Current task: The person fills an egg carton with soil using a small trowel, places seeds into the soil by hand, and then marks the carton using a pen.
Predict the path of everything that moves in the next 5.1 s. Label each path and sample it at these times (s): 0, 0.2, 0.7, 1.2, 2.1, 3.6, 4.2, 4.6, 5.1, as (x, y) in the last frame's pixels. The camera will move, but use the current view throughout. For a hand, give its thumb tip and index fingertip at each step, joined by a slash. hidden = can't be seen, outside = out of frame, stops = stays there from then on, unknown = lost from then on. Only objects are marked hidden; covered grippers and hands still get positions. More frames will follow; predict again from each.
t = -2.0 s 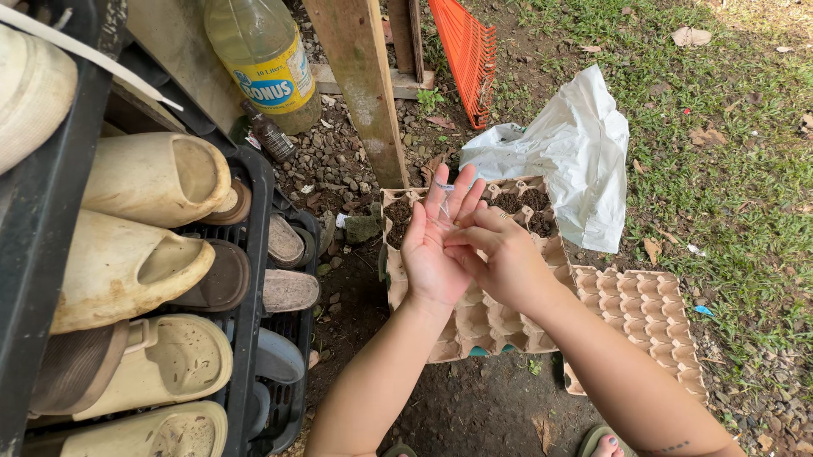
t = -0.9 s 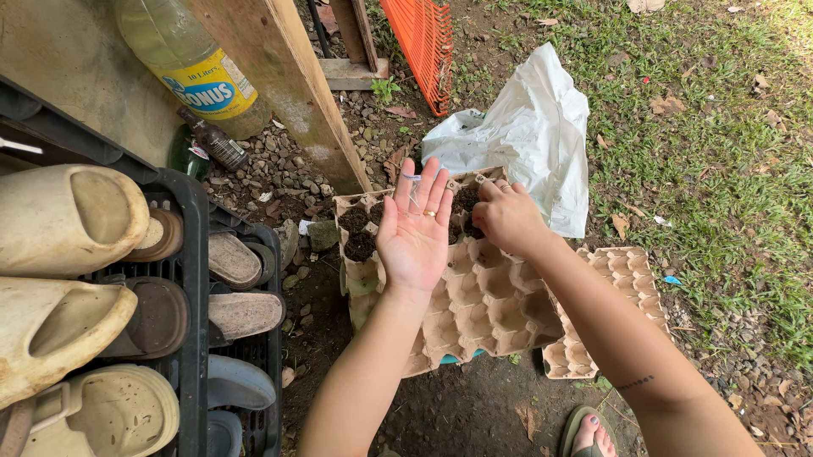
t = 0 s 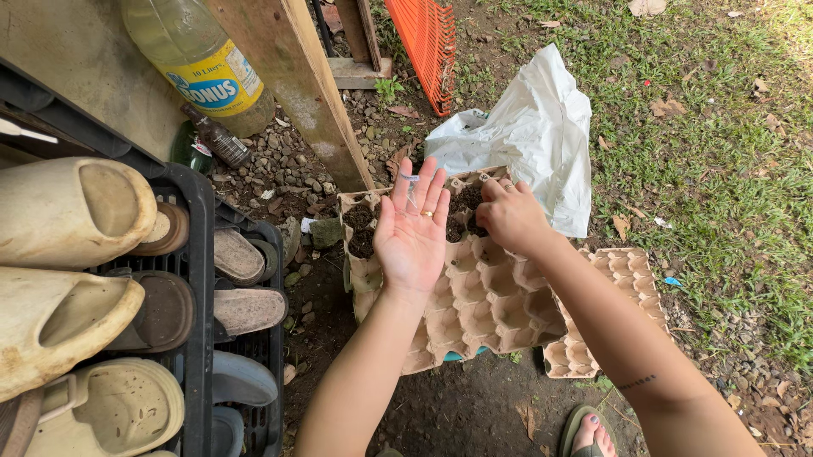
small clear plastic seed bag: (409, 192) (410, 191) (412, 192) (419, 210) (388, 223) (369, 219) (408, 208) (415, 202) (415, 206)
left hand: (383, 195)/(406, 162) (383, 194)/(406, 162) (383, 196)/(409, 161) (378, 210)/(407, 170) (357, 225)/(388, 188) (340, 224)/(365, 177) (385, 212)/(412, 176) stops
right hand: (485, 223)/(486, 225) (487, 221)/(483, 222) (485, 217)/(480, 212) (421, 236)/(427, 231) (396, 250)/(409, 251) (412, 273)/(388, 259) (431, 263)/(427, 251) (507, 212)/(505, 208) (503, 217)/(501, 216)

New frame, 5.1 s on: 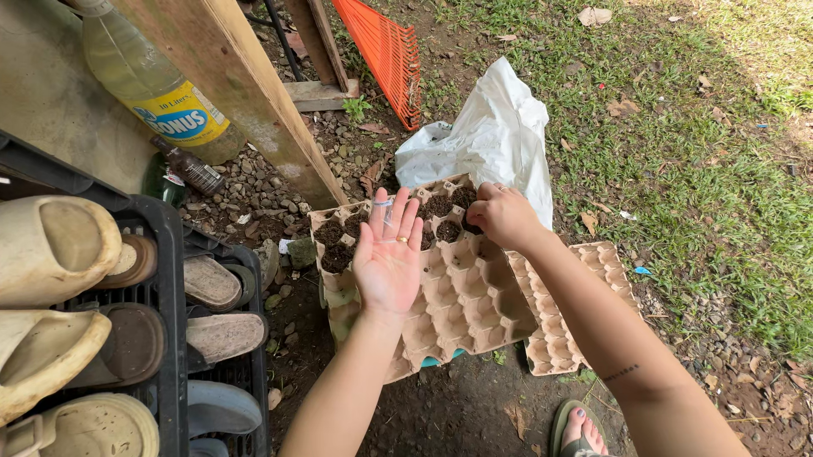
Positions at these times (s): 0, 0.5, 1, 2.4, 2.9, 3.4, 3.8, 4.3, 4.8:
small clear plastic seed bag: (385, 216) (383, 218) (385, 218) (366, 247) (355, 232) (353, 232) (357, 230) (315, 175) outside
left hand: (362, 221)/(382, 190) (360, 225)/(379, 193) (360, 224)/(381, 192) (343, 239)/(341, 235) (330, 235)/(329, 231) (323, 232)/(326, 230) (349, 232)/(351, 231) (299, 168)/(308, 177) outside
right hand: (474, 220)/(473, 219) (477, 224)/(476, 223) (476, 220)/(469, 219) (380, 231)/(376, 227) (387, 231)/(379, 219) (381, 240)/(373, 228) (371, 231)/(370, 227) (324, 174)/(327, 171) outside

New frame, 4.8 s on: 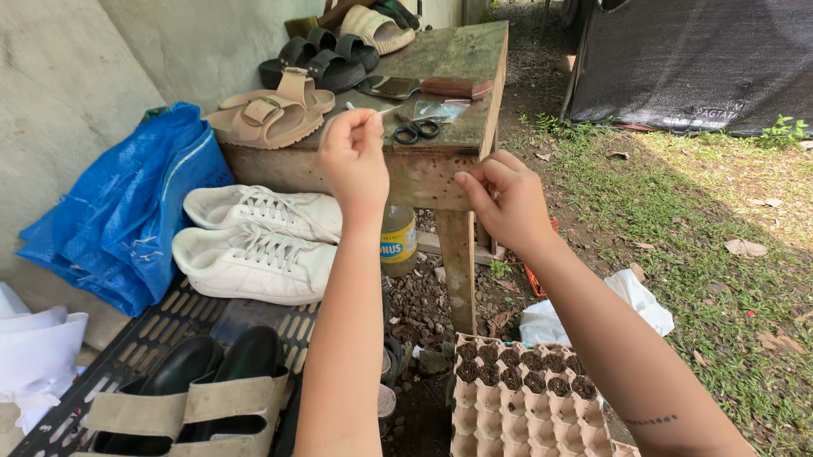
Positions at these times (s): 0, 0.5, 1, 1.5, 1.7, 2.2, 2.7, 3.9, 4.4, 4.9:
grey and black marker pen: (351, 107) (356, 111) (361, 116) (552, 259) (562, 307) (631, 347) (525, 352) (524, 349) (512, 350) (513, 350)
black marker cap: hidden hidden hidden (519, 296) (526, 335) (467, 361) (455, 356) (451, 362) stops
left hand: (370, 115)/(371, 118) (364, 109)/(361, 110) (373, 134)/(351, 126) (517, 304)/(505, 278) (535, 334)/(521, 321) (470, 362)/(472, 373) (459, 362)/(447, 351) (458, 368)/(457, 349) stops
right hand: (462, 180)/(476, 187) (465, 198)/(477, 197) (465, 249)/(475, 246) (531, 253)/(520, 256) (525, 309)/(527, 317) (628, 319)/(623, 339) (504, 334)/(502, 341) (502, 330)/(503, 343) (489, 337)/(498, 351) (490, 336)/(499, 351)

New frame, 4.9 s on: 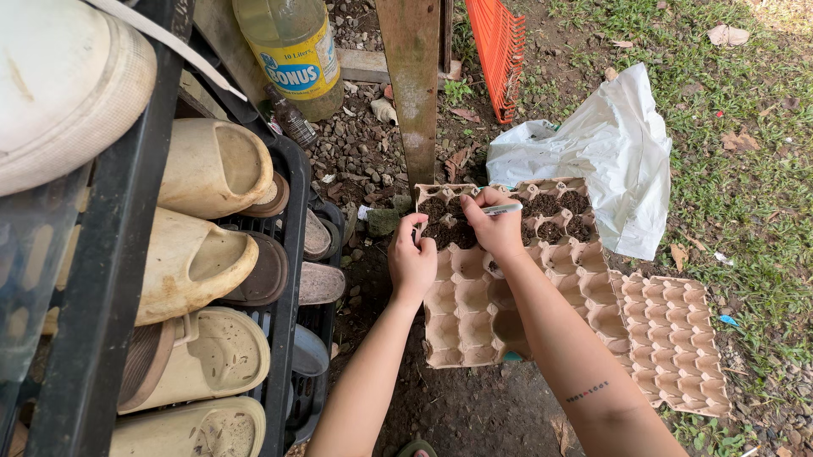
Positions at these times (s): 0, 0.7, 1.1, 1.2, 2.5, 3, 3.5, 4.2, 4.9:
grey and black marker pen: (493, 209) (536, 197) (526, 205) (523, 207) (551, 203) (549, 204) (556, 202) (568, 199) (572, 223)
right hand: (463, 197)/(473, 213) (506, 180)/(512, 202) (494, 193)/(506, 212) (491, 196)/(501, 213) (519, 195)/(529, 213) (517, 196)/(528, 213) (524, 193)/(533, 211) (537, 187)/(545, 205) (545, 205)/(540, 204)

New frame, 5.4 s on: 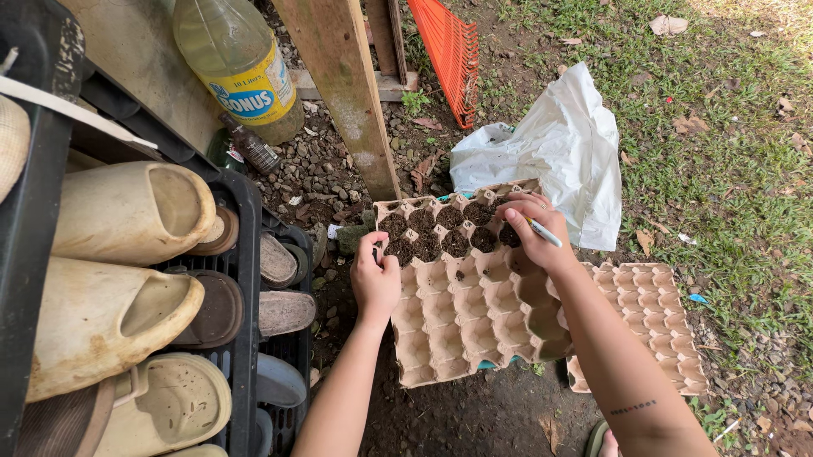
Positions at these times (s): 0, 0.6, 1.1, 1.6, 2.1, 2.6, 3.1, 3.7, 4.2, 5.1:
grey and black marker pen: (539, 228) (541, 205) (541, 204) (543, 204) (578, 195) (570, 211) (576, 211) (569, 209) (571, 209) (584, 204)
right hand: (510, 213)/(505, 213) (511, 193)/(520, 211) (510, 195)/(518, 212) (512, 193)/(520, 209) (552, 178)/(554, 198) (544, 194)/(539, 200) (548, 194)/(548, 203) (539, 195)/(548, 213) (544, 195)/(551, 212) (564, 187)/(566, 208)

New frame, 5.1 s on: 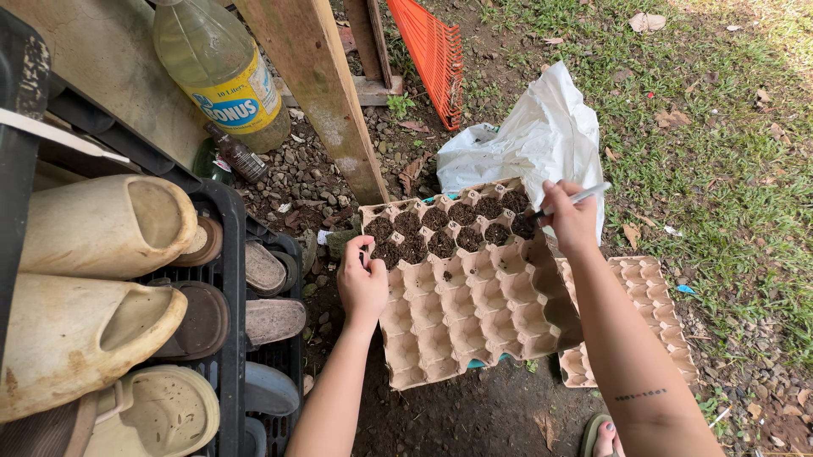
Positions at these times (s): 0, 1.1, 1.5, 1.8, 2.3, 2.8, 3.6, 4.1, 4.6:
grey and black marker pen: (572, 199) (493, 222) (497, 224) (486, 236) (445, 241) (430, 85) outside hidden hidden
black marker cap: (363, 258) (413, 268) (414, 276) (415, 283) (425, 284) (349, 112) outside hidden hidden
cardboard egg tray with soil: (464, 283) (464, 310) (464, 310) (464, 310) (464, 310) (464, 310) (464, 310) (481, 285) (480, 282)
left hand: (373, 260)/(369, 240) (436, 258)/(424, 260) (431, 258)/(426, 254) (445, 274)/(439, 250) (451, 285)/(432, 235) (361, 211)/(342, 155) (315, 157)/(306, 139) (398, 237)/(391, 218) (481, 232)/(480, 221)
right hand: (551, 183)/(554, 204) (468, 203)/(470, 225) (474, 201)/(477, 226) (457, 217)/(466, 242) (408, 250)/(425, 268) (446, 90)/(437, 85) outside (523, 204)/(532, 198) (603, 193)/(611, 180)

